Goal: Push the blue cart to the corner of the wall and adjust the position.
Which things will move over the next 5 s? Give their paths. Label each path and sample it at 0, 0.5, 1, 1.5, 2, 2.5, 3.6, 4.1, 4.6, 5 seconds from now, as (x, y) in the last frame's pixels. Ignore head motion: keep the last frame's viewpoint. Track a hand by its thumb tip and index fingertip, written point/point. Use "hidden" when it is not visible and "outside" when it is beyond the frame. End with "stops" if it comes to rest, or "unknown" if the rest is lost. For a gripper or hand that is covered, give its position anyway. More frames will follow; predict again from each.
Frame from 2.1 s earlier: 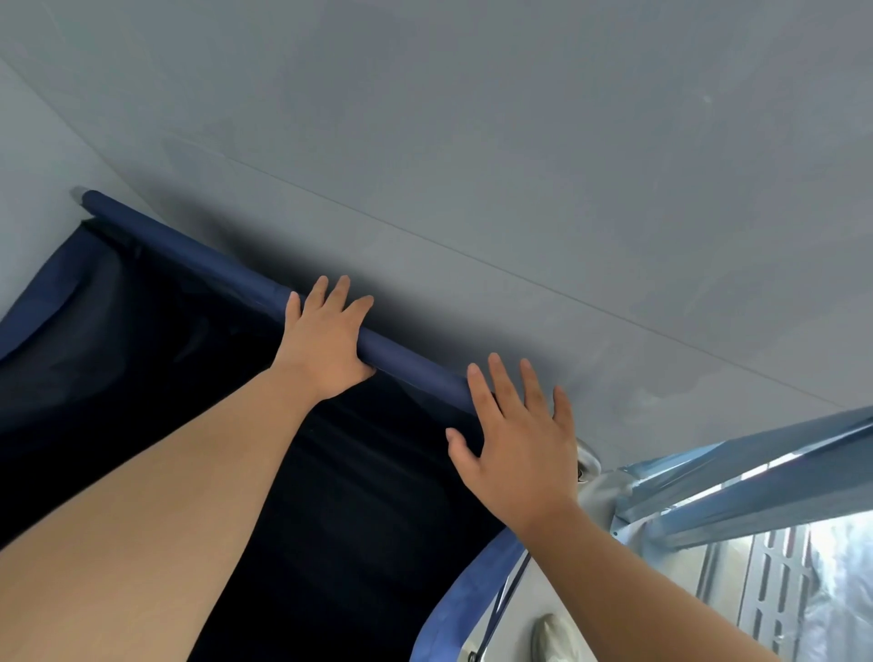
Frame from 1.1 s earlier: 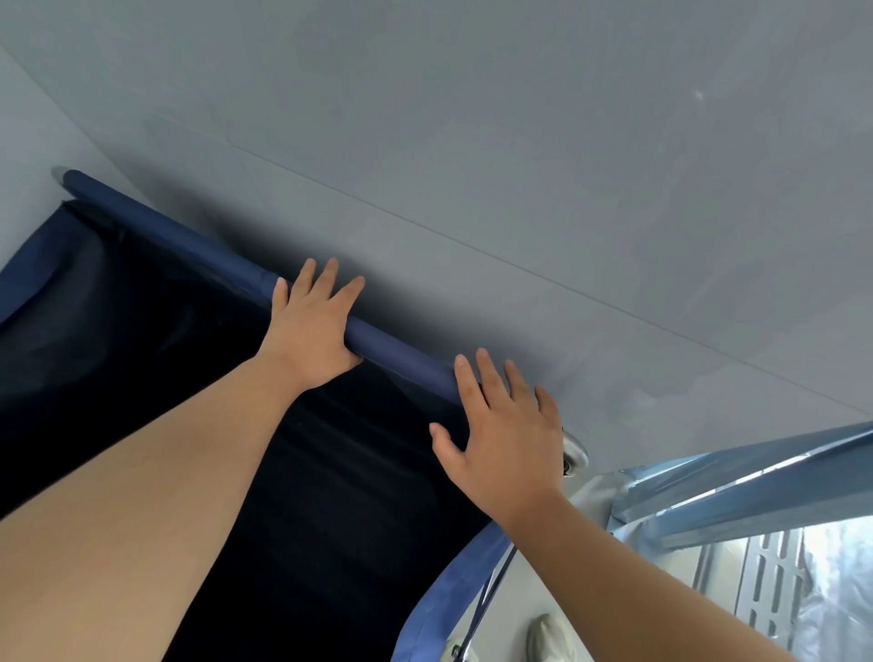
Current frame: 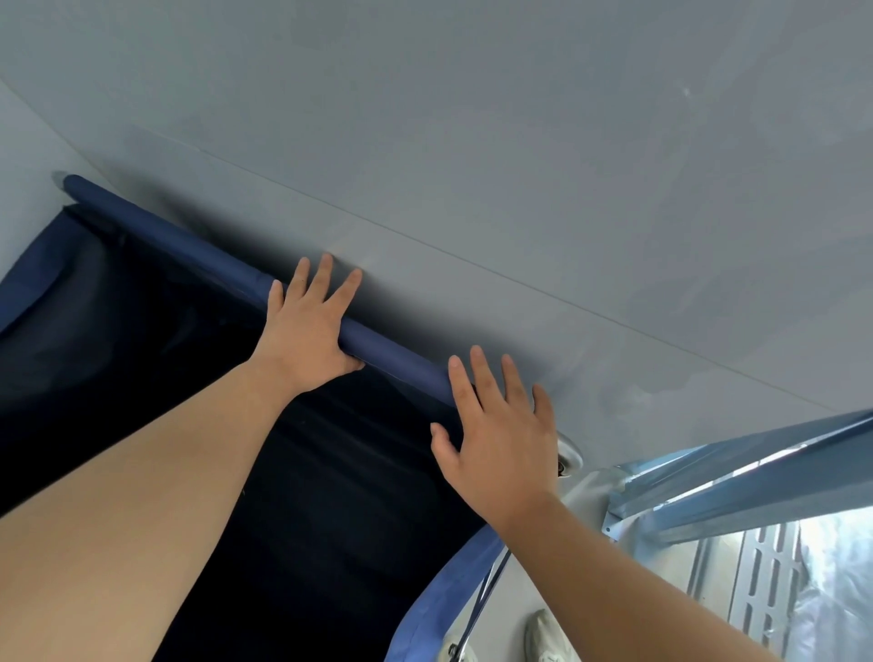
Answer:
blue fabric laundry cart: (243, 450) (246, 445) (206, 442) (181, 534) (212, 562) (212, 562) (163, 496) (173, 487) (184, 470) (187, 529)
left hand: (361, 360)/(353, 268) (364, 361)/(351, 264) (387, 390)/(326, 286) outside outside outside (378, 335)/(344, 291) (386, 336)/(348, 287) (399, 339)/(352, 282) (268, 652)/(141, 637)
right hand: (442, 426)/(464, 363) (432, 408)/(462, 335) (434, 413)/(457, 337) (467, 461)/(455, 370) (483, 446)/(457, 375) (475, 433)/(450, 362) (461, 480)/(461, 397) (472, 476)/(471, 397) (461, 456)/(462, 376) (476, 458)/(462, 374)

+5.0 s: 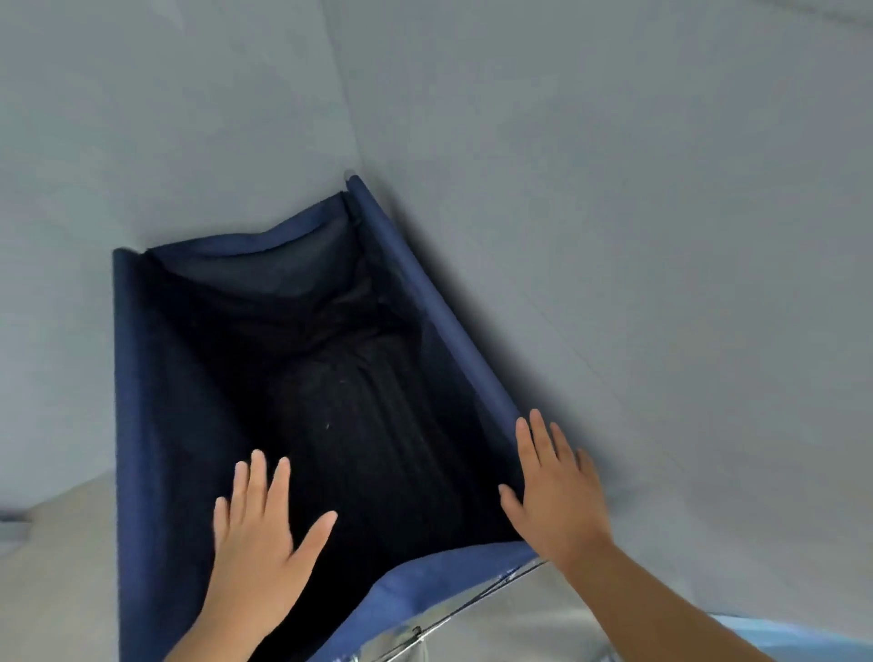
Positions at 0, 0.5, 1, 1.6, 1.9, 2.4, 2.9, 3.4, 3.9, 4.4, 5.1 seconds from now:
blue fabric laundry cart: (314, 416) (317, 445) (322, 460) (323, 458) (321, 457) (321, 450) (317, 433) (302, 447) (326, 470) (319, 467) (317, 445)
left hand: (325, 510)/(271, 457) (222, 657)/(142, 623) (232, 652)/(156, 610) (234, 654)/(167, 606) (231, 654)/(165, 604) (237, 660)/(168, 604) (233, 639)/(158, 605) (237, 637)/(167, 597) (232, 635)/(162, 597) stops
right hand: (505, 490)/(527, 424) (506, 467)/(527, 402) (508, 465)/(527, 399) (506, 464)/(527, 399) (502, 463)/(525, 398) (499, 463)/(524, 398) (493, 463)/(521, 395) (493, 462)/(515, 401) (360, 588)/(384, 515) (336, 644)/(361, 565) (331, 655)/(357, 578)

